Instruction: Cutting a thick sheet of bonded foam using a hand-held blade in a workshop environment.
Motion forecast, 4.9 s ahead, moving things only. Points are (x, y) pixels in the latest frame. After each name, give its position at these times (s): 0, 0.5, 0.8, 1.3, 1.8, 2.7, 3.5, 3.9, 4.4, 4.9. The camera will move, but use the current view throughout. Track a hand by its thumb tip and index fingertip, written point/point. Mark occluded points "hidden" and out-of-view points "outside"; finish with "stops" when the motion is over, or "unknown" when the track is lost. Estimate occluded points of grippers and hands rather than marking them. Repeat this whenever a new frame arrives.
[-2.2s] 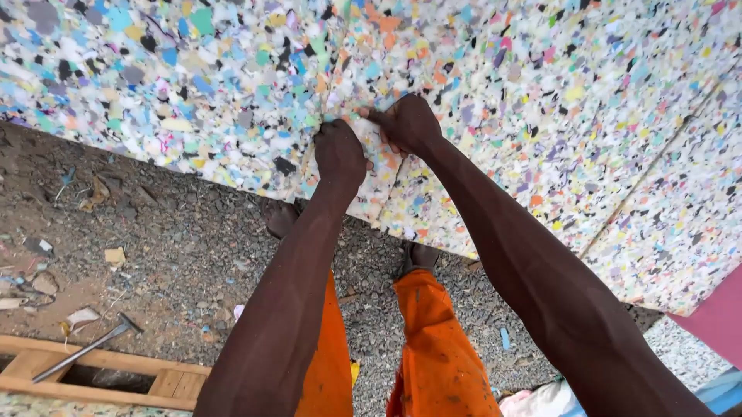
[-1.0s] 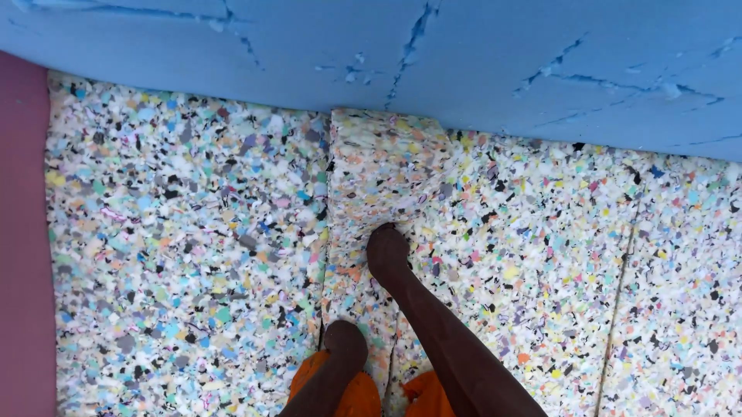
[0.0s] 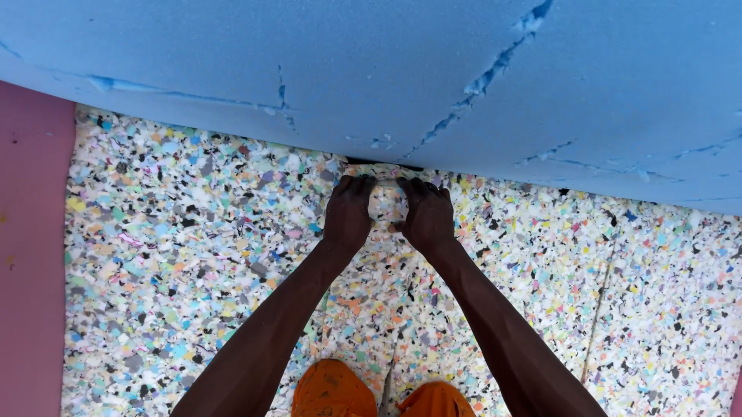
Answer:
narrow speckled foam strip: (371, 284) (374, 283) (370, 287) (373, 275) (378, 280) (374, 279) (384, 268) (381, 273) (362, 319) (362, 319)
left hand: (368, 217)/(374, 185) (376, 205)/(372, 188) (380, 212)/(361, 211) (372, 231)/(366, 206) (385, 233)/(370, 201) (393, 223)/(371, 177) (368, 283)/(349, 265) (364, 267)/(347, 251) (381, 338)/(363, 317) (384, 379)/(376, 357)
right hand: (389, 227)/(399, 178) (376, 197)/(397, 162) (383, 221)/(408, 191) (376, 226)/(394, 200) (388, 223)/(393, 201) (384, 213)/(397, 176) (422, 272)/(421, 282) (423, 354)/(422, 360) (402, 353)/(403, 354) outside

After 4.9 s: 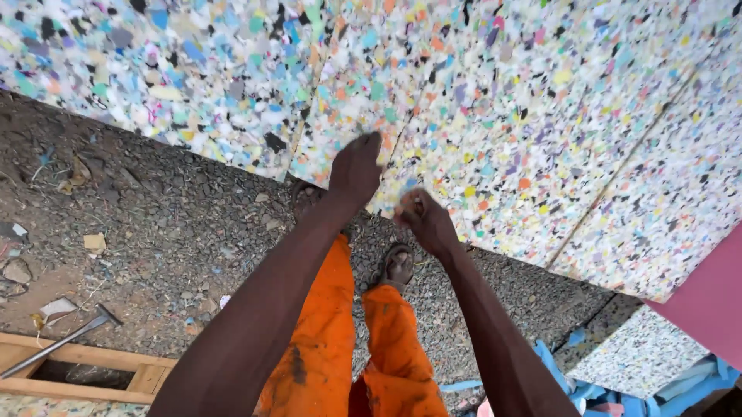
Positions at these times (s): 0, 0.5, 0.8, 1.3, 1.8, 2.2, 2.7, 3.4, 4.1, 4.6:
narrow speckled foam strip: (377, 75) (377, 75) (364, 97) (360, 95) outside stops
left hand: (380, 165)/(377, 137) (373, 194)/(354, 221) (360, 168)/(347, 187) (371, 183)/(350, 212) (314, 174)/(299, 199) (308, 148)/(302, 182) (311, 147)/(290, 187) (405, 131)/(365, 117) (444, 54)/(407, 65) outside
right hand: (392, 204)/(402, 206) (384, 216)/(386, 218) (402, 179)/(397, 192) (383, 182)/(386, 198) (381, 215)/(390, 236) (323, 140)/(350, 163) (394, 65)/(404, 118) (422, 39)/(430, 71) outside/(484, 8) outside

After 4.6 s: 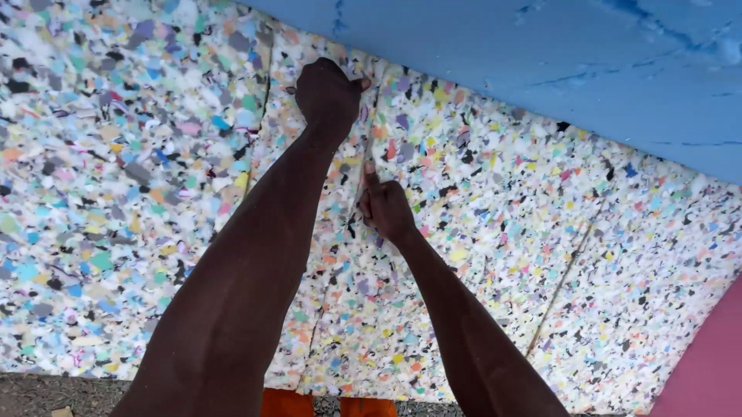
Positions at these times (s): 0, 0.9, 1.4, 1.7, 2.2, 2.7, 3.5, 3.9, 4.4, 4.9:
left hand: (372, 78)/(347, 88) (387, 71)/(339, 72) (347, 194)/(350, 166) (357, 189)/(354, 164) (285, 353)/(242, 335) (247, 409)/(247, 390) (211, 321)/(232, 306) (224, 313)/(236, 298) (270, 344)/(277, 319) (294, 313)/(290, 305)
right hand: (366, 165)/(368, 218) (365, 167)/(363, 221) (363, 180)/(358, 225) (348, 277)/(353, 286) (304, 325)/(322, 325) (227, 300)/(234, 284) (239, 303)/(249, 300) (238, 292)/(252, 289) (239, 295)/(252, 286) (240, 294)/(247, 275)

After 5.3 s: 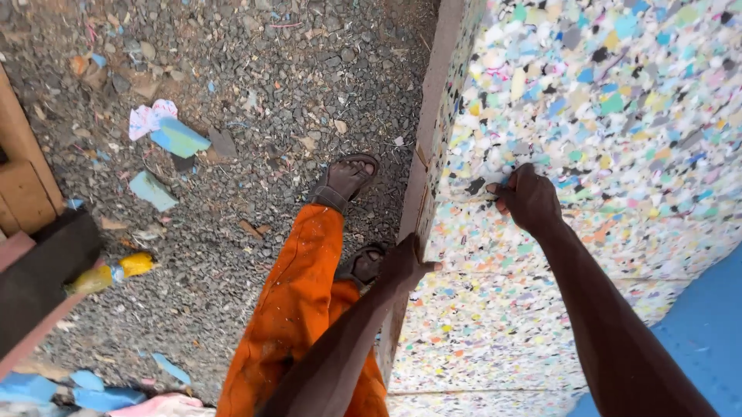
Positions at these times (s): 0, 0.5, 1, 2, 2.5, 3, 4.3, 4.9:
long thin metal blade: hidden hidden hidden outside outside outside (411, 312) (414, 274)
left hand: (446, 262)/(420, 242) (424, 264)/(420, 232) (385, 264)/(369, 255) outside outside outside (338, 341)/(333, 331) (416, 264)/(417, 254)
right hand: (492, 185)/(510, 189) (451, 248)/(468, 248) (422, 297)/(434, 284) (293, 342)/(296, 332) (231, 405)/(238, 399) outside (435, 314)/(437, 308) (429, 296)/(427, 293)

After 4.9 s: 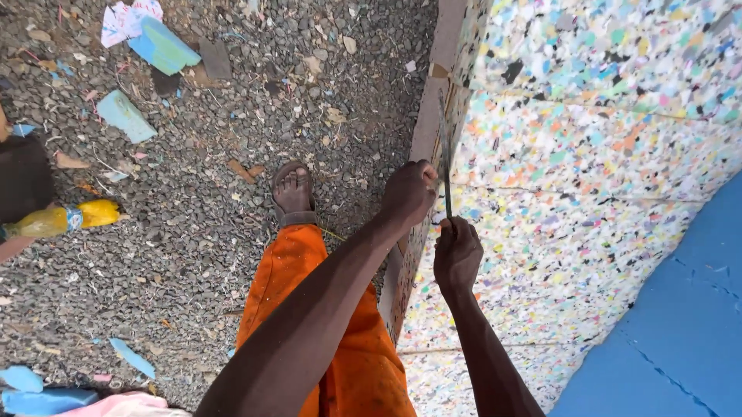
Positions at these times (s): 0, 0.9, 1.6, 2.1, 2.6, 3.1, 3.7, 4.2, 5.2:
long thin metal blade: (446, 180) (444, 203) (444, 206) (444, 236) (439, 229) (444, 230) (440, 191) (437, 184) (435, 179)
left hand: (434, 193)/(436, 181) (435, 190)/(436, 188) (419, 193)/(421, 192) (445, 177)/(433, 188) (431, 188)/(425, 197) (431, 193)/(426, 204) (316, 168)/(302, 167) (312, 166)/(302, 166) (325, 167)/(316, 167)
right hand: (451, 223)/(446, 224) (432, 257)/(438, 263) (442, 265)/(444, 264) (436, 293)/(443, 288) (433, 310)/(441, 302) (449, 305)/(453, 306) (459, 245)/(461, 254) (456, 234)/(458, 239) (463, 230)/(469, 228)

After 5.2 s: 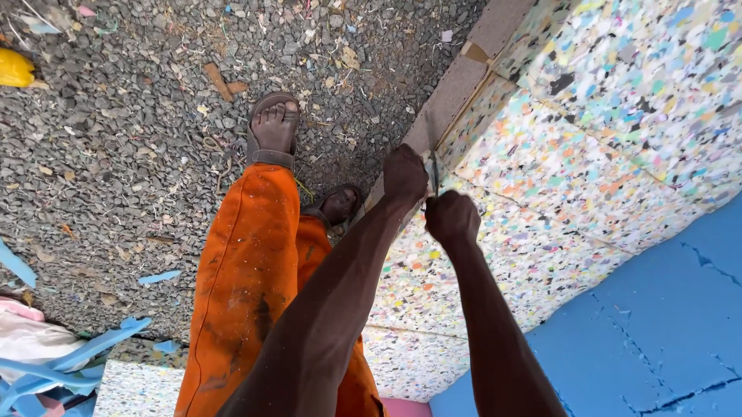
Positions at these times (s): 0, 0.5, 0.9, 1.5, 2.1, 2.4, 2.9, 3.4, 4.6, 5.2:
long thin metal blade: (434, 160) (437, 157) (435, 175) (429, 170) (431, 217) (428, 169) (424, 173) (425, 178) (436, 223) (429, 201)
small speckled foam offcut: (427, 169) (431, 167) (428, 172) (425, 170) (419, 176) (422, 177) (422, 182) (417, 180) (401, 193) (398, 195)
left hand: (312, 106)/(301, 102) (330, 118)/(317, 113) (339, 128)/(324, 121) (429, 173)/(412, 168) (411, 169)/(402, 170) (407, 168)/(401, 172) (415, 176)/(402, 170) (411, 177)/(397, 160) (381, 177)/(372, 176) (366, 186)/(366, 186)
right hand: (435, 218)/(441, 218) (434, 196)/(437, 223) (432, 218)/(436, 237) (426, 215)/(432, 236) (427, 276)/(426, 304) (421, 209)/(437, 220) (430, 206)/(432, 233) (430, 213)/(433, 239) (447, 278)/(465, 300) (438, 235)/(456, 259)

